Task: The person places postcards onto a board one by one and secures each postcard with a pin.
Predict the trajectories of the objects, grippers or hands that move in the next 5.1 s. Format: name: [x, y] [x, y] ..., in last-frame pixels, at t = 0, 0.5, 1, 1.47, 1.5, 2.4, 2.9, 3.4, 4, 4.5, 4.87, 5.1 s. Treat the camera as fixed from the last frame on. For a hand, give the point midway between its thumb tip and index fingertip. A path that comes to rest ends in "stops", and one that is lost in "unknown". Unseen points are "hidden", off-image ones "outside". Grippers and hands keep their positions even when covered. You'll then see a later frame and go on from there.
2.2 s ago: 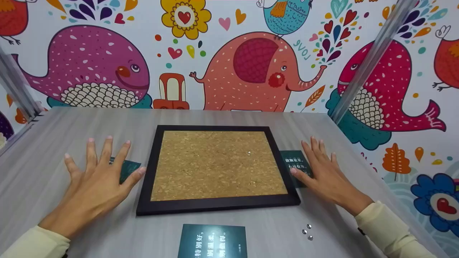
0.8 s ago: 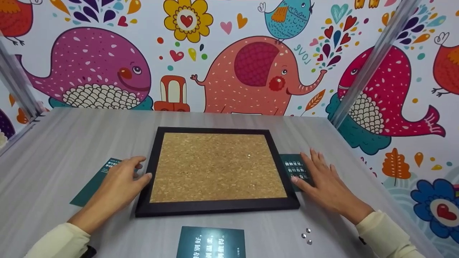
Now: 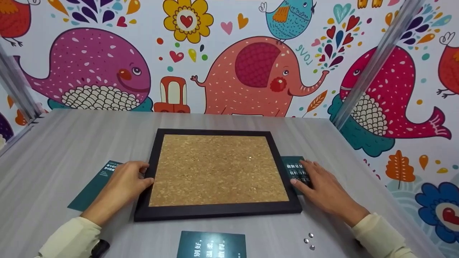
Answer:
dark green postcard with three lines of white text: [297, 173] [297, 173] [297, 173] [298, 174] [298, 174] [302, 175] [303, 172] [299, 155] [270, 159] [245, 155] [236, 156] [233, 155]
right hand: [295, 173] [300, 178] [302, 183] [304, 184] [305, 184] [310, 184] [319, 176] [315, 162] [286, 168] [262, 165] [252, 166] [249, 166]

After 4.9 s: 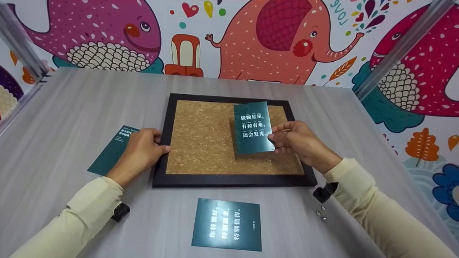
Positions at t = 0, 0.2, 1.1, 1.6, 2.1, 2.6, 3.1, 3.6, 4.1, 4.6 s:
dark green postcard with three lines of white text: [254, 128] [251, 127] [241, 124] [235, 121] [224, 122] [217, 119] [209, 119] [201, 121] stops
right hand: [270, 138] [267, 138] [256, 135] [249, 132] [239, 131] [231, 128] [223, 127] [216, 128] [215, 132] [211, 133]

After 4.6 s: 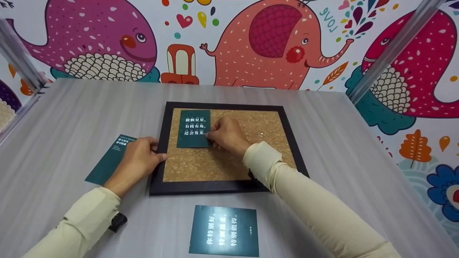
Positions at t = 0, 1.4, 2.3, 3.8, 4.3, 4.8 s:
right hand: [208, 139] [208, 143] [208, 145] [245, 156] [266, 162] [288, 179]

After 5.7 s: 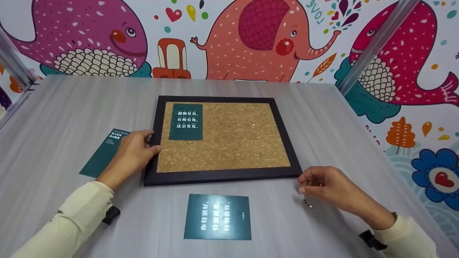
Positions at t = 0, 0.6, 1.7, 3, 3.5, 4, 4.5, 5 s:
silver thumbtack: [305, 201] hidden [305, 202] [309, 184] [305, 183] [305, 184] [304, 188] [301, 189]
left hand: [156, 142] [156, 141] [156, 141] [156, 142] [157, 140] [168, 135] [173, 134] [174, 132]
right hand: [297, 191] [301, 205] [303, 211] [307, 189] [302, 189] [304, 190] [303, 194] [299, 194]

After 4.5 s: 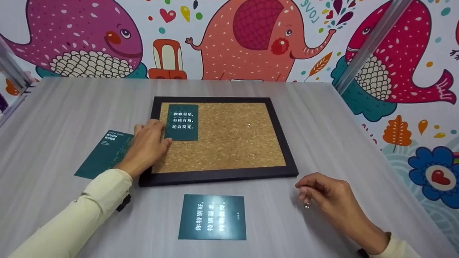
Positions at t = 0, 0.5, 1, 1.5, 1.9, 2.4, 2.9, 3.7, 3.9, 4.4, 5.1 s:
silver thumbtack: [298, 188] [296, 189] [289, 184] [270, 170] [260, 160] [254, 153] [252, 149] [244, 140] [241, 135] [231, 130] [219, 123]
right hand: [298, 193] [294, 194] [288, 189] [270, 174] [258, 165] [254, 158] [252, 155] [243, 144] [240, 140] [231, 134] [220, 127]

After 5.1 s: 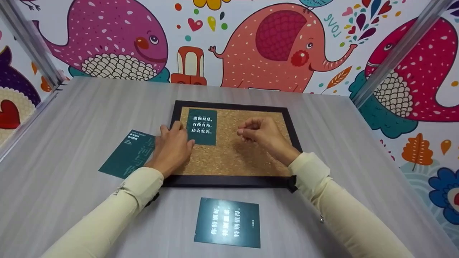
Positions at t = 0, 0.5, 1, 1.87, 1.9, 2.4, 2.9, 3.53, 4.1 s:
silver thumbtack: [238, 130] [235, 124] [232, 121] [223, 115] [223, 115] [223, 110] [221, 111] [218, 109] [215, 111]
right hand: [238, 134] [235, 128] [232, 125] [224, 118] [223, 118] [223, 114] [222, 115] [218, 112] [215, 113]

